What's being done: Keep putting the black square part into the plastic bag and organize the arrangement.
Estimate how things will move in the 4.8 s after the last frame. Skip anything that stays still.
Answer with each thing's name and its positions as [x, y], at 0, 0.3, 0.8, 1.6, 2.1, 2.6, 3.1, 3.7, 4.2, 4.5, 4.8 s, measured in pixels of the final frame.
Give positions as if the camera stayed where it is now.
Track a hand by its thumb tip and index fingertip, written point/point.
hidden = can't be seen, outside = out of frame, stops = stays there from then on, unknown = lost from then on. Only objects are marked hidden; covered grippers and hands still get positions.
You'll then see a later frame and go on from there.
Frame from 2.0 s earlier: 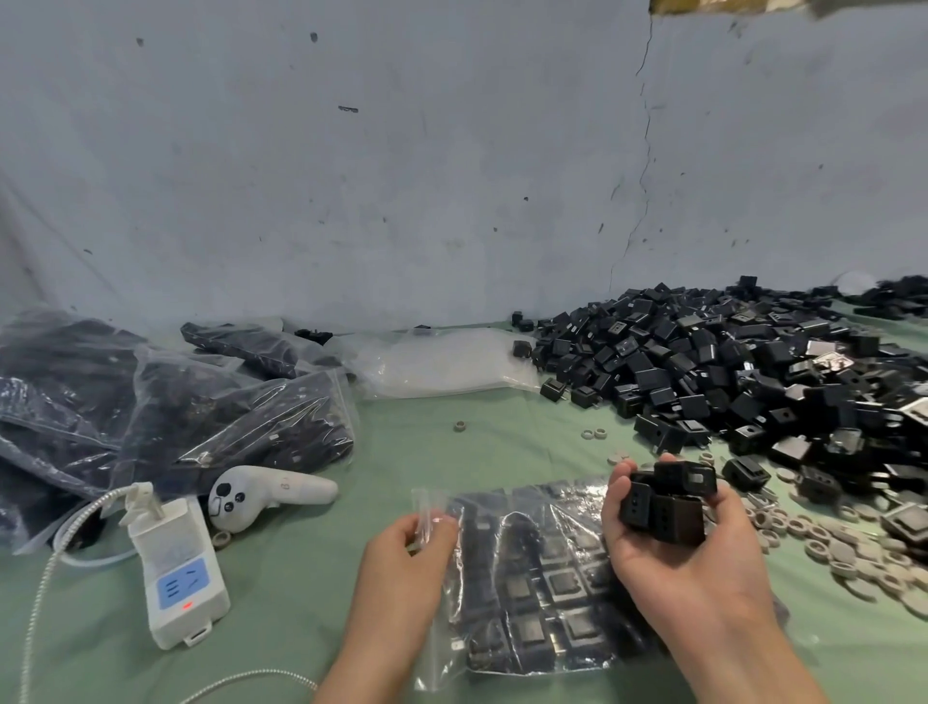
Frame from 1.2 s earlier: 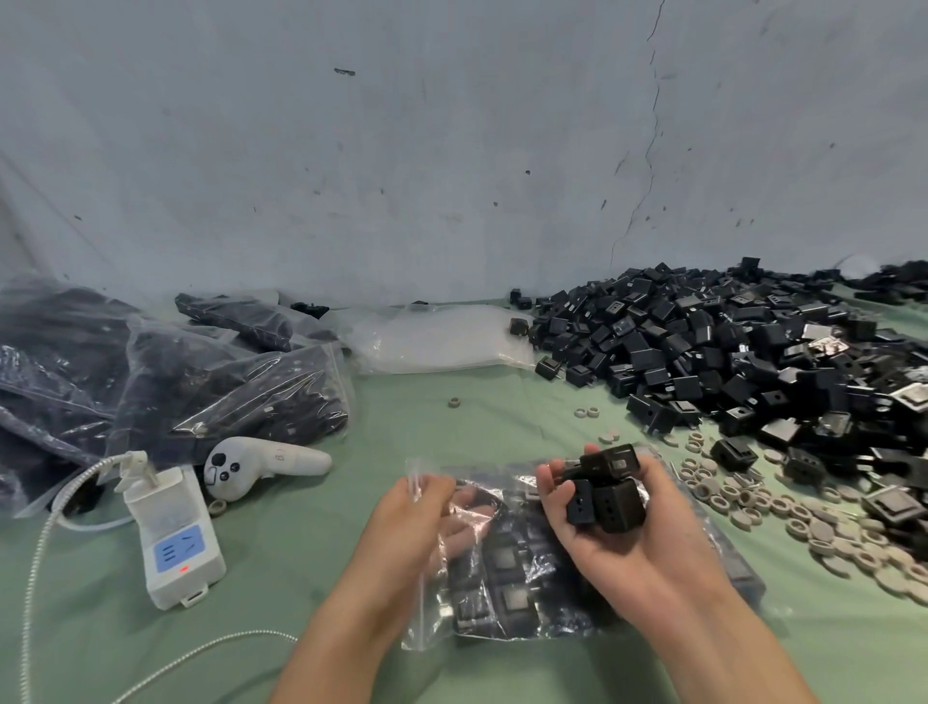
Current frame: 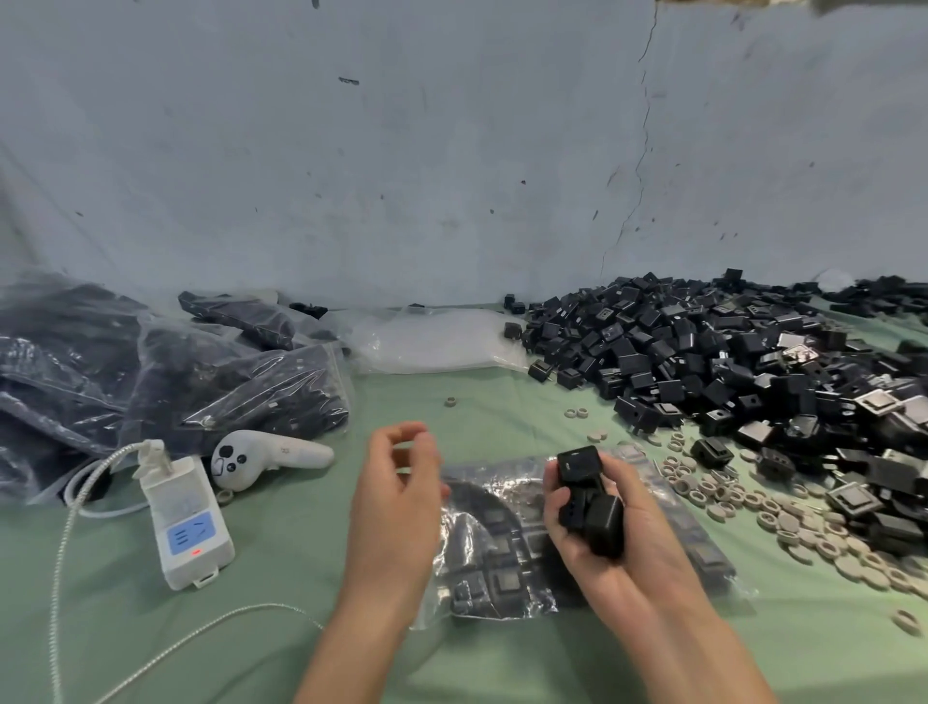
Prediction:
first handful of black square parts: [589, 502] [534, 518] [579, 525] [574, 507] [557, 491] [556, 496] [549, 500] [548, 486] [545, 511] [527, 504] [573, 511]
black square part: [579, 466] [500, 480] [381, 498] [401, 499] hidden hidden hidden hidden hidden hidden hidden
black square part: hidden hidden hidden hidden hidden hidden hidden hidden [518, 469] [488, 477] [395, 481]
left hand: [426, 432]/[431, 428] [510, 478]/[506, 467] [356, 483]/[386, 505] [394, 479]/[410, 495] [417, 478]/[434, 495] [457, 476]/[451, 483] [455, 474]/[452, 474] [456, 461]/[462, 469] [457, 445]/[467, 455] [470, 466]/[498, 470] [382, 469]/[398, 457]
right hand: [588, 446]/[574, 449] [512, 459]/[514, 448] [558, 518]/[551, 516] [559, 500]/[547, 453] [541, 488]/[527, 456] [534, 496]/[522, 459] [527, 498]/[512, 462] [528, 486]/[526, 439] [509, 454]/[507, 432] [468, 498]/[469, 448] [540, 458]/[541, 430]

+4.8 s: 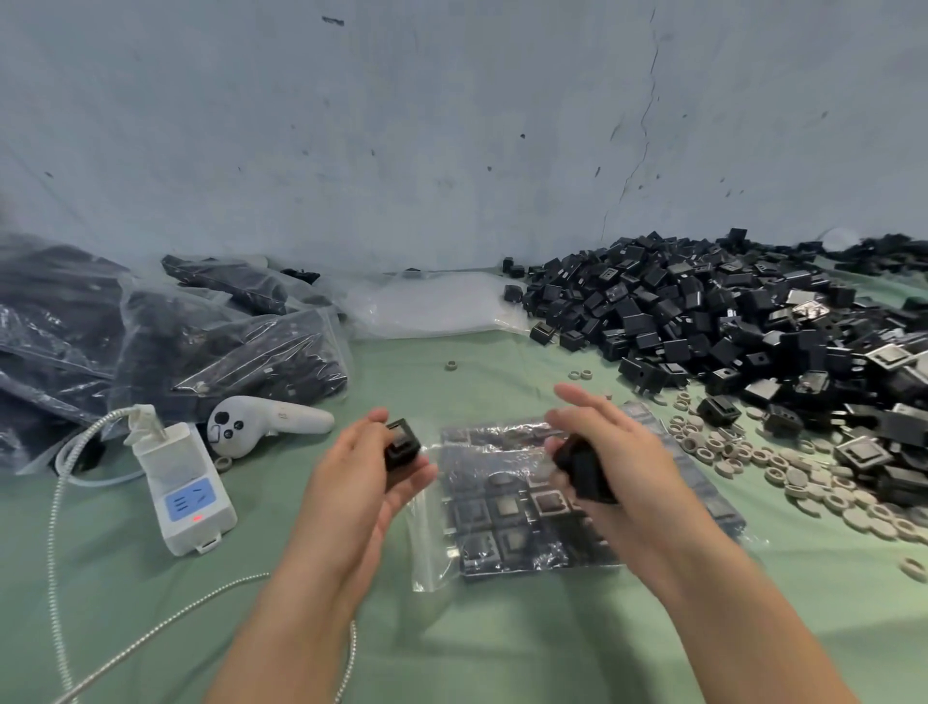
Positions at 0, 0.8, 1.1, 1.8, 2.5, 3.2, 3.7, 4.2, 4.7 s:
clear zip bag of black parts: [551, 501] [551, 501] [539, 493] [543, 491] [551, 489] [576, 484] stops
first handful of black square parts: [586, 469] [635, 447] [635, 439] [648, 438] [655, 448] [653, 453] [614, 492] [580, 506] [615, 463]
black square part: [400, 443] [404, 470] hidden hidden hidden hidden hidden hidden hidden
black square part: hidden hidden hidden hidden hidden [631, 435] [578, 459] [487, 454] [377, 473]
left hand: [387, 431]/[402, 419] [408, 460]/[442, 458] [436, 437]/[448, 456] [434, 423]/[430, 433] [446, 438]/[460, 453] [403, 417]/[393, 401] [591, 460]/[586, 443] [476, 465]/[475, 437] [360, 457]/[370, 459]
right hand: [551, 417]/[552, 388] [611, 408]/[602, 391] [613, 403]/[605, 386] [625, 402]/[619, 386] [630, 415]/[619, 391] [657, 414]/[653, 397] [585, 433]/[562, 405] [570, 454]/[543, 432] [628, 431]/[605, 419]

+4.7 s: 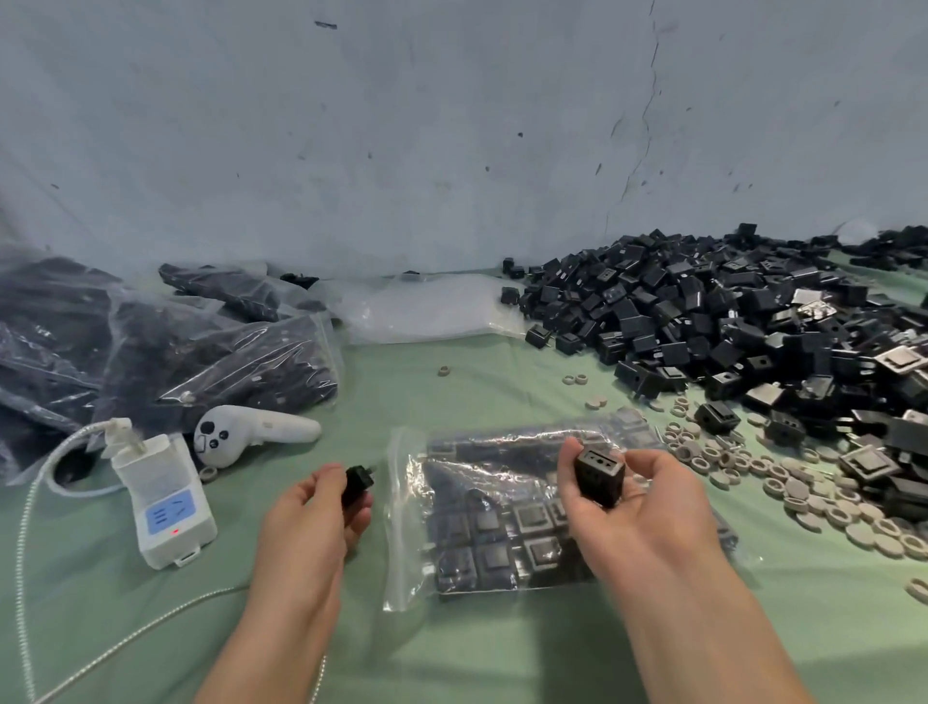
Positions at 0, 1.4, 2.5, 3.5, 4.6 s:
clear zip bag of black parts: [536, 508] [516, 509] [543, 509] [611, 502] [538, 505]
first handful of black square parts: [599, 476] [577, 410] [633, 449] [492, 455] [349, 478]
left hand: [338, 469]/[348, 471] [411, 444]/[432, 450] [427, 433]/[434, 442] [443, 446]/[478, 453] [348, 482]/[343, 461]
right hand: [611, 443]/[590, 430] [577, 372]/[571, 363] [633, 418]/[622, 401] [493, 485]/[479, 426] [605, 465]/[603, 442]

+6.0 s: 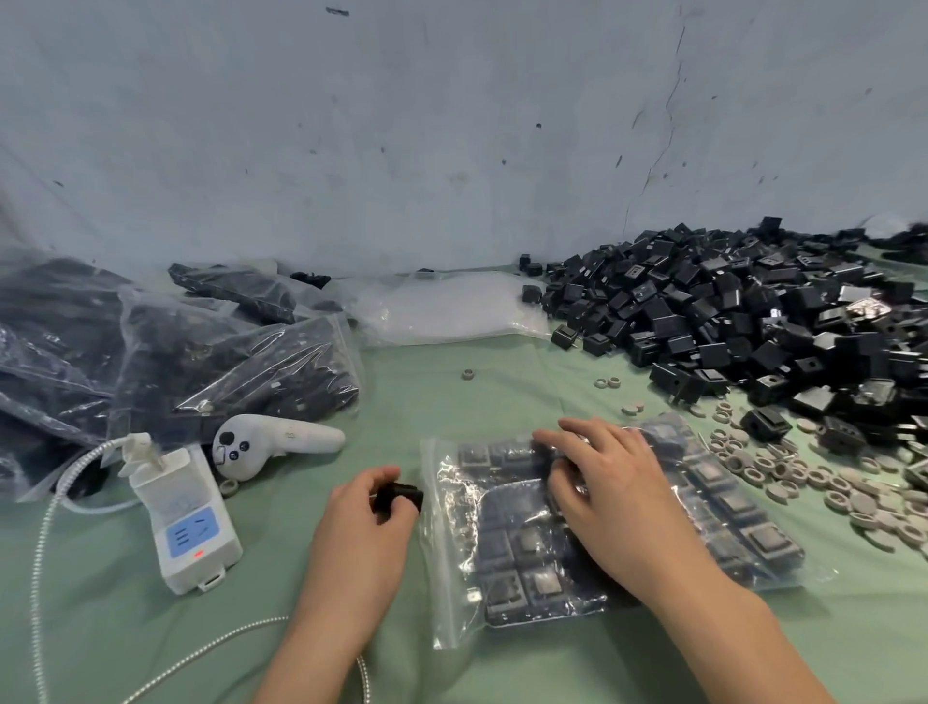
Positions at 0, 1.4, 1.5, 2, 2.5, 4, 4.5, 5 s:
clear zip bag of black parts: [566, 530] [604, 528] [605, 529] [611, 528] [610, 527] [575, 520] stops
left hand: [402, 497]/[400, 464] [430, 470]/[425, 441] [429, 464]/[421, 448] [459, 475]/[438, 434] [458, 491]/[442, 443] [725, 419]/[712, 373] [742, 381]/[694, 341] [768, 327]/[730, 328]
right hand: [555, 460]/[535, 425] [529, 472]/[509, 431] [526, 475]/[506, 434] [513, 489]/[494, 438] [496, 509]/[469, 451] [846, 450]/[829, 419] [764, 409]/[768, 384] [837, 377]/[811, 367]

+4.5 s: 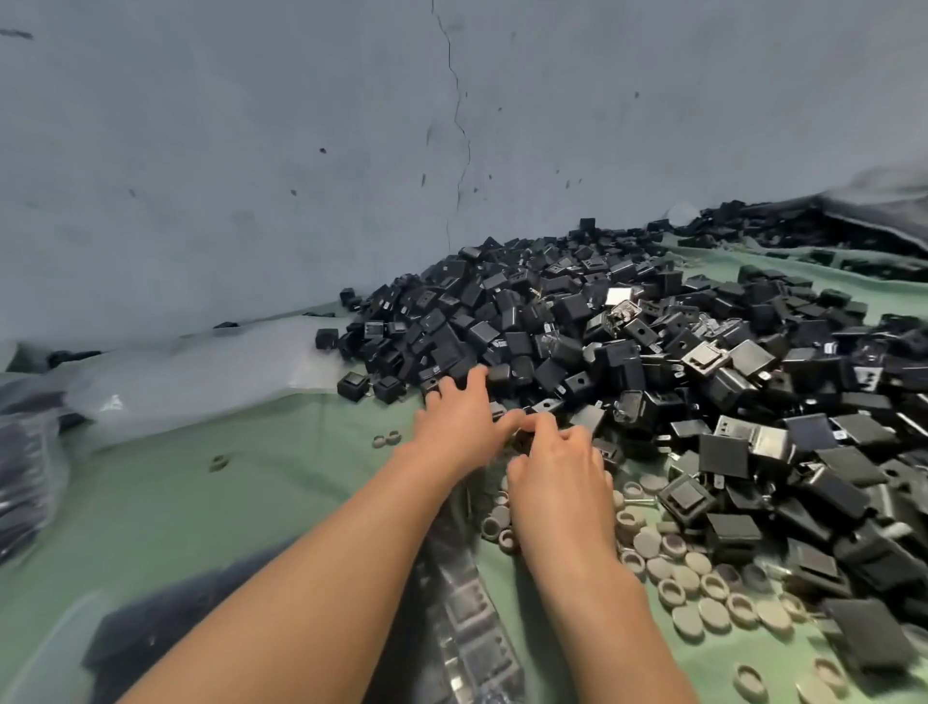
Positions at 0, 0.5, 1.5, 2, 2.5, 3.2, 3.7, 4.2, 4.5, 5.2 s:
clear zip bag of black parts: [406, 624] [406, 624] [406, 624] [406, 624] [406, 624] [290, 672] outside outside stops
second handful of black square parts: hidden [563, 406] outside [364, 699] [365, 691] [365, 597] [369, 627] [355, 662] outside outside
black square part: hidden [468, 358] outside outside outside hidden hidden hidden hidden hidden
left hand: [521, 411]/[478, 370] [499, 358]/[475, 362] outside outside outside outside outside outside outside outside
right hand: [524, 449]/[530, 416] [569, 406]/[545, 398] [319, 631]/[286, 612] [365, 623]/[355, 557] [392, 583]/[333, 580] [363, 525]/[349, 505] [376, 541]/[347, 526] [349, 559]/[312, 569] [185, 601]/[175, 613] [187, 632]/[186, 653]

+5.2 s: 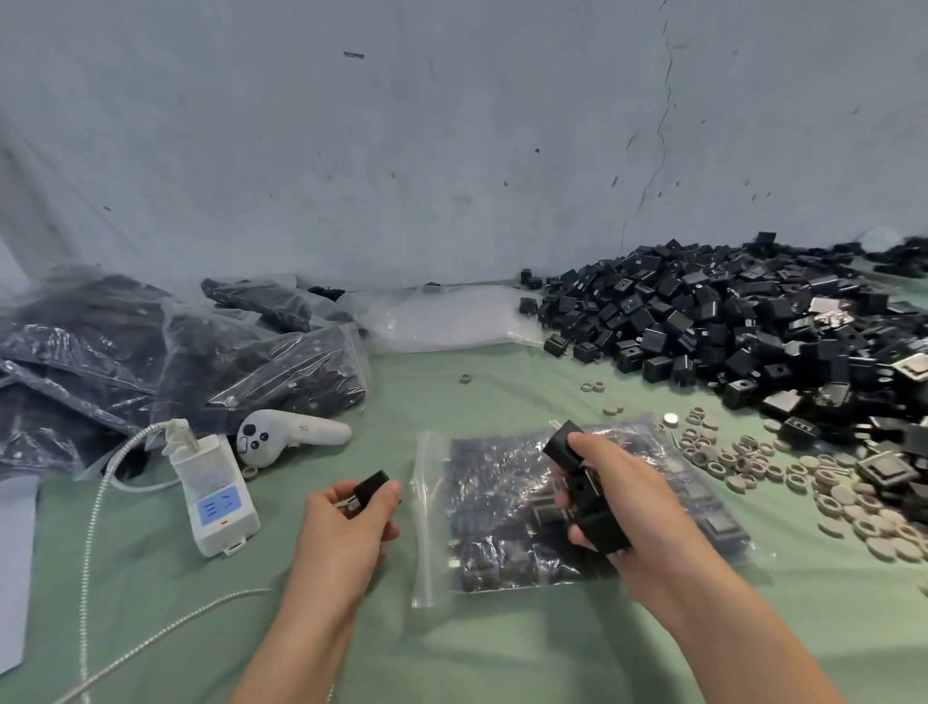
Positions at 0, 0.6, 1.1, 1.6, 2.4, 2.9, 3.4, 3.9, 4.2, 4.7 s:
second handful of black square parts: [587, 494] [580, 511] [559, 495] [567, 476] [587, 485] [579, 486] [574, 481] [569, 486] [546, 516] [544, 484]
black square part: [365, 494] [409, 490] [423, 482] [352, 468] [397, 489] hidden hidden hidden hidden hidden
black square part: hidden hidden hidden hidden hidden hidden hidden [541, 445] [500, 454] [404, 459]
left hand: [397, 485]/[366, 482] [416, 485]/[428, 495] [436, 469]/[454, 477] [374, 465]/[371, 460] [403, 497]/[397, 464] [447, 483]/[442, 487] [430, 457]/[451, 491] [404, 459]/[400, 448] [426, 444]/[438, 449] [388, 460]/[393, 452]
right hand: [563, 441]/[549, 457] [538, 461]/[525, 486] [521, 448]/[509, 465] [541, 429]/[530, 443] [562, 435]/[552, 448] [555, 434]/[545, 447] [552, 431]/[539, 445] [541, 437]/[536, 432] [504, 455]/[497, 427] [511, 463]/[497, 434]

